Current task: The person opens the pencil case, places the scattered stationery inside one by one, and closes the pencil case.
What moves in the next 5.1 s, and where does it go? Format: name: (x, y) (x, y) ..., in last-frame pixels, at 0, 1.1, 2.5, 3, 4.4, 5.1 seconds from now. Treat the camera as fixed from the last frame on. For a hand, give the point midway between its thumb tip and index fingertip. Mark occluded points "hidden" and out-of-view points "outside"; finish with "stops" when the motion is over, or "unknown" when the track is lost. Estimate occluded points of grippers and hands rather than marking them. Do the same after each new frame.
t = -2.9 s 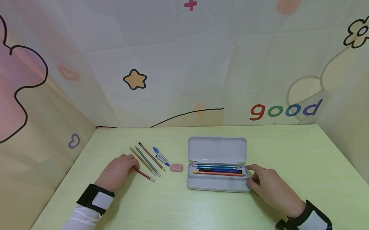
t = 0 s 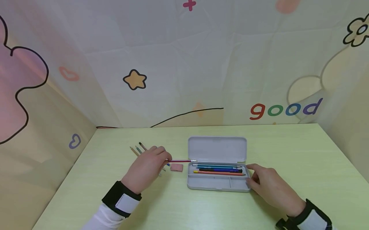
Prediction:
red pencil with white eraser: (176, 161) (200, 162) (220, 169) (222, 173) (223, 173) (219, 173)
left hand: (173, 159) (194, 159) (214, 167) (216, 169) (216, 170) (208, 164)

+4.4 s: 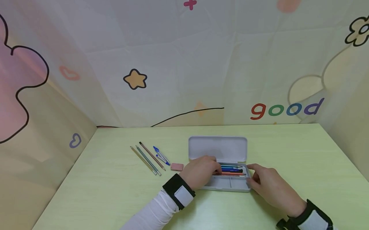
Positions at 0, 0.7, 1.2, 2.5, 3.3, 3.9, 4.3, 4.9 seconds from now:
left hand: (216, 170) (208, 164) (198, 161) (151, 153) (149, 159) (148, 161) stops

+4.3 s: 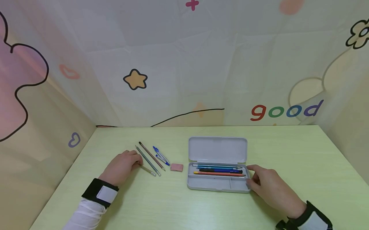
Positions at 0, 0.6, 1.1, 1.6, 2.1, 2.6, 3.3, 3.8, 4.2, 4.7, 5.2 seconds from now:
yellow pencil with white eraser: (142, 167) (143, 166) (145, 165) (148, 162) (154, 160) (162, 159) (175, 157) (187, 157) (194, 158) (204, 160) (215, 164)
left hand: (146, 162) (145, 161) (147, 161) (150, 159) (156, 158) (163, 157) (175, 155) (186, 158) (191, 156) (201, 159) (210, 162)

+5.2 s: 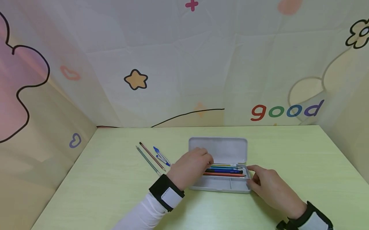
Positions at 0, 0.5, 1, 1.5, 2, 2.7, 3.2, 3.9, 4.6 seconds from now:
yellow pencil with white eraser: (215, 164) (221, 169) (222, 172) (223, 174) (223, 174) (221, 175) (218, 175) stops
left hand: (210, 162) (215, 166) (218, 168) (219, 169) (219, 170) (220, 170) (217, 167) (207, 161) (189, 157)

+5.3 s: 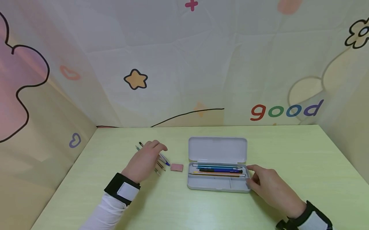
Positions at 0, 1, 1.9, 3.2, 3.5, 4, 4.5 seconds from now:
teal pencil with white eraser: (138, 148) (138, 148) (149, 163) (154, 162) (156, 161) (162, 160) (170, 159)
left hand: (166, 151) (153, 156) (152, 160) (154, 159) (156, 159) (160, 157) (168, 157)

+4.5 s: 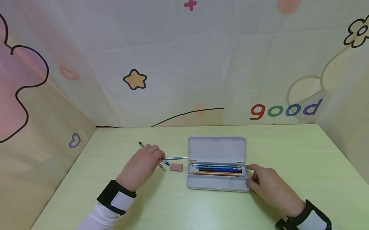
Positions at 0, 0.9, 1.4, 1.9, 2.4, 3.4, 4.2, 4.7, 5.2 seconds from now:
teal pencil with white eraser: (168, 158) (186, 159) (196, 159) (205, 160) (212, 163) (220, 166) (223, 167) stops
left hand: (167, 157) (185, 160) (191, 158) (198, 159) (206, 159) (214, 160) (217, 160) stops

